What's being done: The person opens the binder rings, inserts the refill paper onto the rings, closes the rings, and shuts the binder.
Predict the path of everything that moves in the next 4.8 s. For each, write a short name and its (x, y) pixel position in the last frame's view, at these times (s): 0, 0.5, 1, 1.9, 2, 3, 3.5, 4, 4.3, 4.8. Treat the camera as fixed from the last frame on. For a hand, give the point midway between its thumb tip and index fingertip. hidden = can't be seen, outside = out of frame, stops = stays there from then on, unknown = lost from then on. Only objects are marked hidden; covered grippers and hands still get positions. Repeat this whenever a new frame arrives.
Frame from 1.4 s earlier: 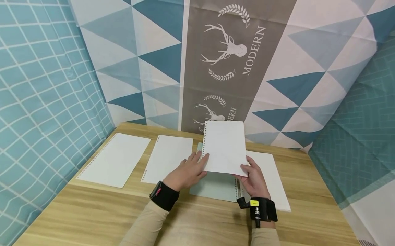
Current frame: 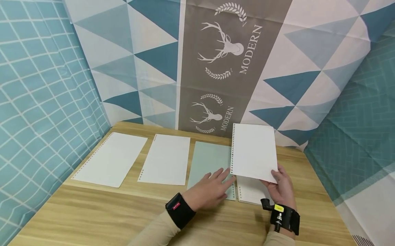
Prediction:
white punched refill sheet: (254, 151) (261, 155) (269, 158) (261, 163) (260, 164) (259, 169) stops
left hand: (228, 188) (233, 197) (234, 201) (233, 199) (233, 200) (231, 205) (231, 208) stops
right hand: (270, 166) (279, 168) (289, 173) (282, 175) (280, 176) (278, 183) stops

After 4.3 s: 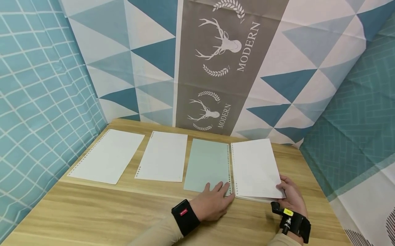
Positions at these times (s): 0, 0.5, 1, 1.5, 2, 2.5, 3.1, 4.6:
left hand: (227, 204) (228, 205) (227, 205) (227, 204) (225, 203) (222, 202) (198, 174) (178, 171)
right hand: (274, 181) (274, 181) (275, 182) (277, 182) (279, 180) (282, 179) (285, 178) (225, 153)

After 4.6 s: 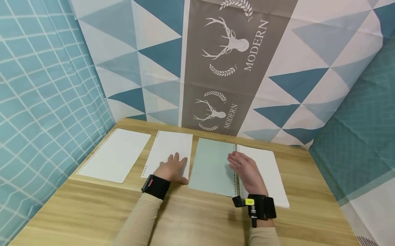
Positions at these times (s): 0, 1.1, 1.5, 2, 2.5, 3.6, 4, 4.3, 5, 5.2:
left hand: (183, 171) (182, 173) (182, 173) (180, 172) (178, 172) (184, 169) (182, 155) (182, 155) (189, 156) unknown
right hand: (231, 154) (189, 161) (193, 160) (195, 157) (194, 157) (178, 167) (179, 166) (180, 168) (182, 166) (186, 165)

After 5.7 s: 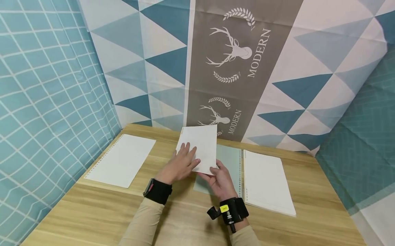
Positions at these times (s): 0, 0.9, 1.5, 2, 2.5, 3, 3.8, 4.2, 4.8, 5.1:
white punched refill sheet: (197, 149) (208, 147) (219, 146) (231, 147) (250, 150) (266, 156) (267, 167) (267, 170) (267, 175) (267, 176)
right hand: (206, 163) (220, 160) (230, 161) (245, 164) (265, 169) (282, 176) (286, 185) unknown

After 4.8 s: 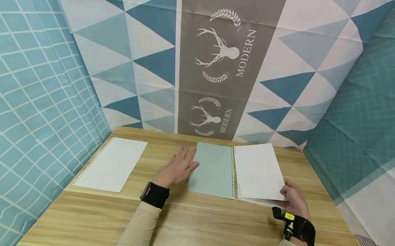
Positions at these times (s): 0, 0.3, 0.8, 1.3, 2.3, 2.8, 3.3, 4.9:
right hand: (279, 186) (278, 188) (276, 188) (274, 186) (276, 186) (277, 187) (282, 185) (136, 206)

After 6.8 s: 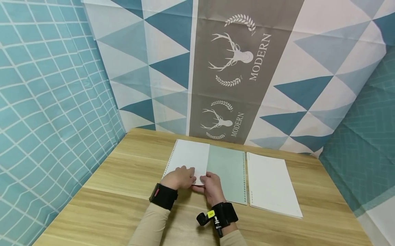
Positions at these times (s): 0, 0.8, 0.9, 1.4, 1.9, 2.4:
white punched refill sheet: (187, 162) (206, 160) (210, 159) (219, 156) (225, 154) (238, 153)
left hand: (191, 176) (193, 166) (193, 165) (194, 163) (199, 160) (202, 160)
right hand: (196, 178) (218, 174) (222, 175) (234, 174) (241, 174) (254, 175)

